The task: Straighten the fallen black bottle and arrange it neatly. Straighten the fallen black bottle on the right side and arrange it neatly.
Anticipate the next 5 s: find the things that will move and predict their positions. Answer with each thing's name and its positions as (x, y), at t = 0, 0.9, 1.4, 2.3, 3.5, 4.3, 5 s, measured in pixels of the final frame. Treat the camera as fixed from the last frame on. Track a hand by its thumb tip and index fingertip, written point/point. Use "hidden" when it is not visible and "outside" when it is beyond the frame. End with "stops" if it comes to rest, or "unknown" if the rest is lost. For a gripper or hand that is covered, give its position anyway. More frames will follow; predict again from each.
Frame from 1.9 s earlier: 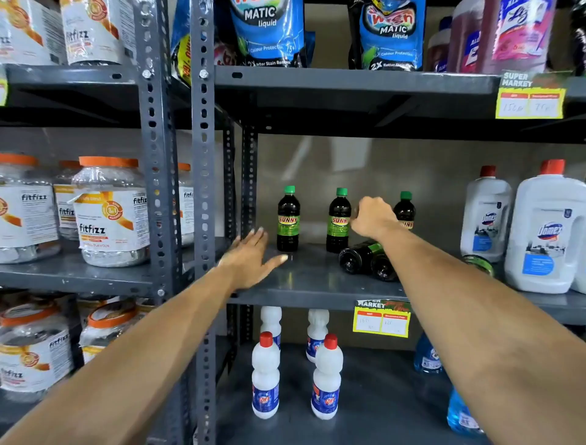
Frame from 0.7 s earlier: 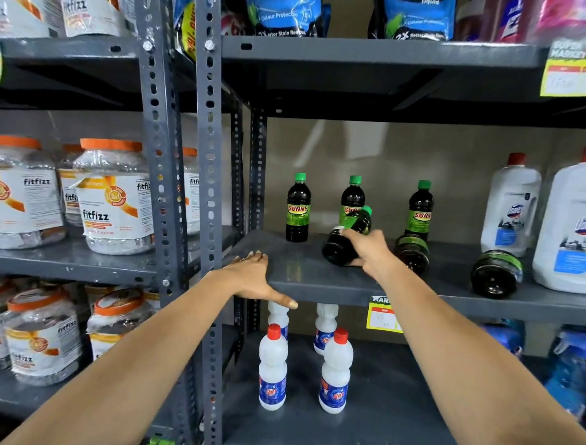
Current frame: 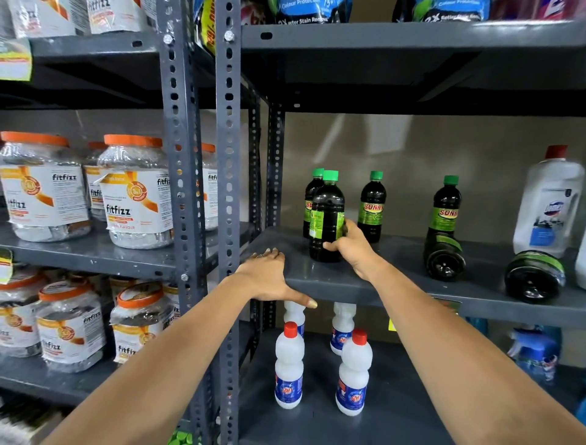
black Sunny bottle with green cap: (327, 218) (322, 218) (320, 217) stops
black Sunny bottle with green cap: (443, 255) (443, 255) (443, 255) (443, 255) (409, 225) (385, 219) (385, 220)
left hand: (313, 304)/(282, 252) (314, 305)/(283, 253) (314, 304)/(282, 253) (315, 305)/(285, 254) (387, 304)/(360, 258) (390, 304)/(355, 255) (389, 304)/(355, 257)
right hand: (324, 249)/(330, 225) (312, 246)/(332, 222) (314, 248)/(332, 226) (311, 245)/(327, 234) (393, 236)/(393, 234) (375, 250)/(388, 223) (374, 248)/(393, 222)

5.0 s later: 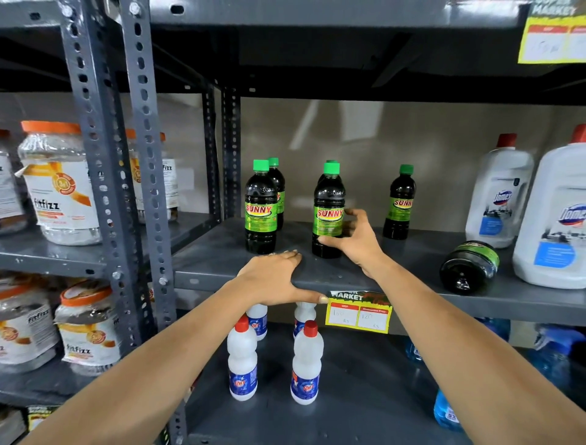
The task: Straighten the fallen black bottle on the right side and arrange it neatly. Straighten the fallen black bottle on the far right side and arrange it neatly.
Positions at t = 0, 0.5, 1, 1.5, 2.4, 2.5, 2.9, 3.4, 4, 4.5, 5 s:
black Sunny bottle with green cap: (470, 266) (470, 266) (470, 266) (470, 266) (438, 256) (432, 235) (415, 217) stops
left hand: (324, 299)/(301, 250) (324, 298)/(300, 250) (345, 303)/(327, 266) (407, 293)/(383, 267) (409, 297)/(383, 266) (413, 299)/(383, 265) (407, 310)/(385, 262) (400, 308)/(382, 260) (402, 308)/(378, 259) (405, 304)/(379, 262) (340, 249)/(305, 228)
right hand: (320, 240)/(343, 213) (318, 241)/(339, 216) (359, 211)/(376, 184) (460, 234)/(460, 221) (423, 239)/(435, 249) (421, 226)/(439, 235) (391, 233)/(427, 223) (395, 226)/(424, 220) (393, 230)/(426, 223) (399, 232)/(423, 220) (400, 243)/(416, 231)

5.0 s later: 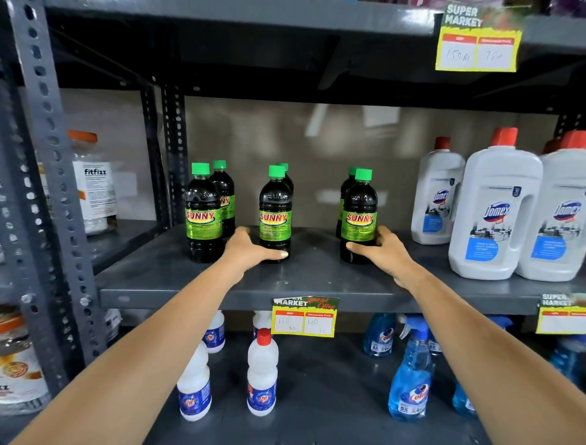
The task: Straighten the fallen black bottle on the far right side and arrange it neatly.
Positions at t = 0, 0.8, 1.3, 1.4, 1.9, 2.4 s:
black Sunny bottle with green cap: (203, 215) (203, 215) (203, 215) (203, 215) (202, 216) (191, 218)
black Sunny bottle with green cap: (275, 216) (287, 220) stops
left hand: (287, 254)/(254, 233) (299, 262)/(282, 246) (192, 283)/(165, 263) (188, 301)/(159, 263) (190, 310)/(161, 260) (190, 310)/(158, 266)
right hand: (347, 244)/(363, 232) (351, 248)/(374, 228) (218, 261)/(221, 248) (199, 252)/(217, 235) (182, 250)/(201, 234) (169, 257)/(198, 236)

